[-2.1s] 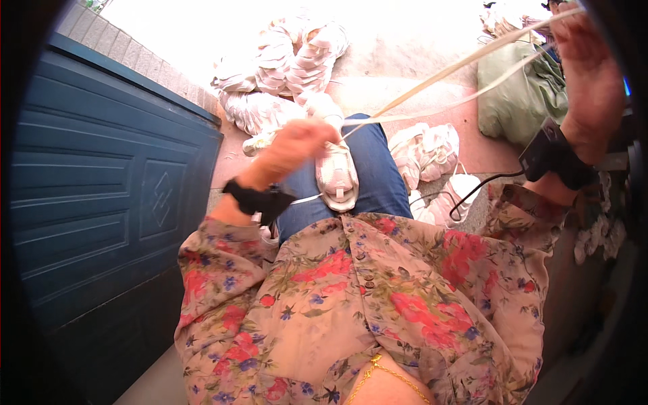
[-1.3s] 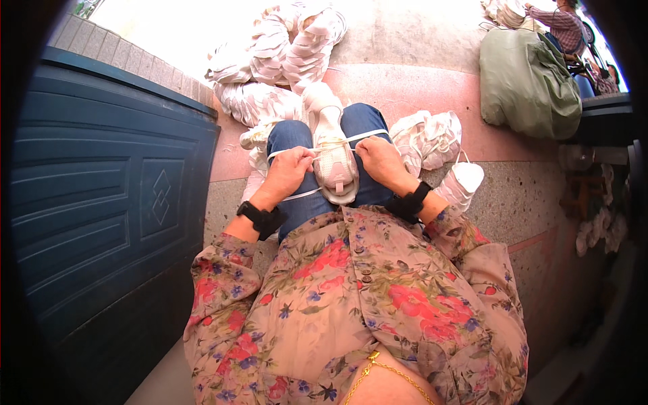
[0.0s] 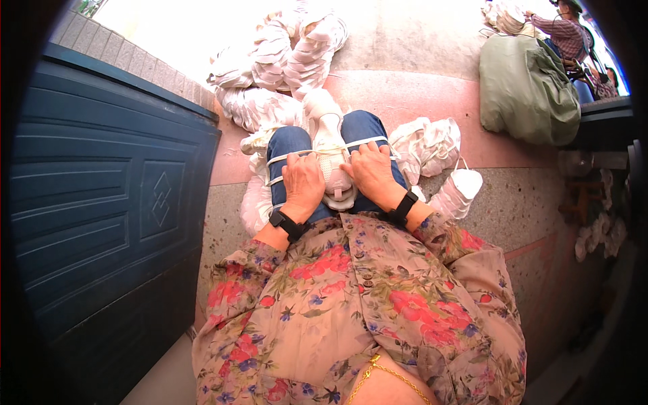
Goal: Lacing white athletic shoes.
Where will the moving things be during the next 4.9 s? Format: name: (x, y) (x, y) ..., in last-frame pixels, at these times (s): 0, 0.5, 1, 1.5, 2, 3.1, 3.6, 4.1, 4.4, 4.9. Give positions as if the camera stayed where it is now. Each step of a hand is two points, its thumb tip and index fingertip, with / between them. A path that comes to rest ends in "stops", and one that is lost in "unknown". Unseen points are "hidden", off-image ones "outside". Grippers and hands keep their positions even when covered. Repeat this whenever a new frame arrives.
white shoelace: (331, 150) (332, 151) (341, 148) (339, 150) (340, 150) (336, 151) (352, 155) (344, 146) (340, 149) (332, 153)
left hand: (323, 166)/(315, 163) (317, 166)/(311, 167) (323, 165)/(323, 163) (334, 148)/(332, 144) (319, 169)/(320, 167) (332, 160)/(331, 152) (354, 149)/(348, 150) (346, 121)/(341, 135) (325, 127)/(323, 114) (316, 158)/(315, 133)
right hand: (346, 164)/(357, 163) (352, 163)/(355, 161) (352, 161)/(353, 159) (351, 165)/(351, 164) (359, 131)/(360, 135) (348, 166)/(343, 148) (369, 136)/(367, 144) (348, 161)/(346, 162) (341, 162)/(341, 163) (337, 161)/(335, 155)

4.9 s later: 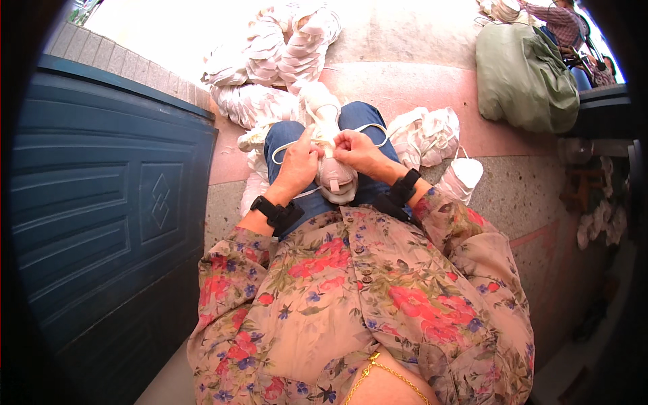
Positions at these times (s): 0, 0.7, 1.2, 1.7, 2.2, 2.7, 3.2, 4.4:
white shoelace: (329, 145) (323, 149) (336, 147) (355, 150) (356, 150) (344, 151) (340, 151) (352, 148)
left hand: (313, 151)/(311, 126) (250, 177)/(253, 165) (308, 144)/(299, 147) (316, 137)/(318, 137) (313, 154)/(311, 147) (326, 150)/(331, 138) (321, 150)/(320, 148) (322, 154)/(321, 148)
right hand: (335, 153)/(332, 147) (358, 137)/(353, 144) (398, 123)/(384, 124) (498, 141)/(492, 134) (512, 135)/(510, 129) (357, 147)/(357, 151) (359, 149)/(367, 155) (404, 148)/(397, 140)

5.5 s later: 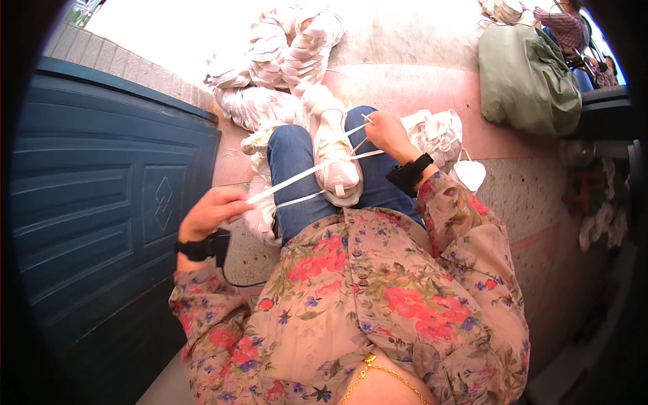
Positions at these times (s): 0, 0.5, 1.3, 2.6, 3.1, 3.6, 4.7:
white shoelace: (322, 165) (311, 167) (331, 162) (348, 156) (343, 157) (344, 160) (330, 163)
left hand: (249, 207)/(249, 212) (208, 204)/(209, 210) (335, 190)/(343, 176) (341, 152)/(338, 148) (327, 161)/(331, 153) (334, 168)/(339, 159) (265, 175)/(264, 171)
right hand: (370, 125)/(371, 128) (355, 163)/(356, 163) (352, 156)/(343, 149) (351, 142)/(345, 138) (341, 148)/(336, 148) (337, 154)/(336, 156) (376, 147)/(372, 137)

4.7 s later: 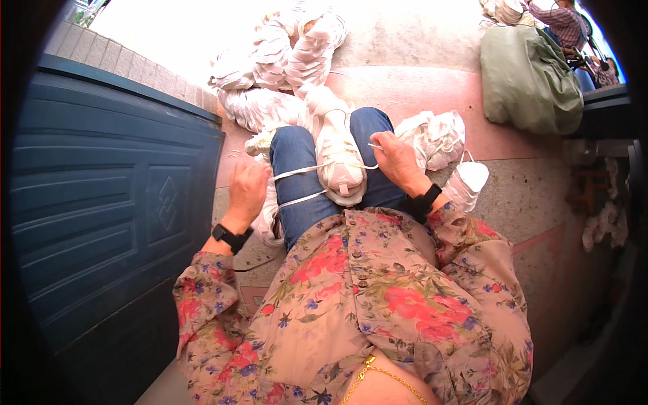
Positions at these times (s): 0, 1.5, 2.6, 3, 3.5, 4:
white shoelace: (334, 162) (340, 160) (333, 162) (318, 158) (337, 161) (335, 159)
left hand: (270, 173)/(269, 169) (303, 171)/(307, 163) (309, 176)/(301, 166) (193, 123)/(207, 123) (299, 170)/(305, 169) (312, 165)/(311, 164)
right hand: (379, 147)/(375, 138) (381, 169)/(382, 169) (379, 169)/(380, 159) (371, 160)/(371, 162) (369, 156)/(370, 158) (363, 159)/(367, 157)

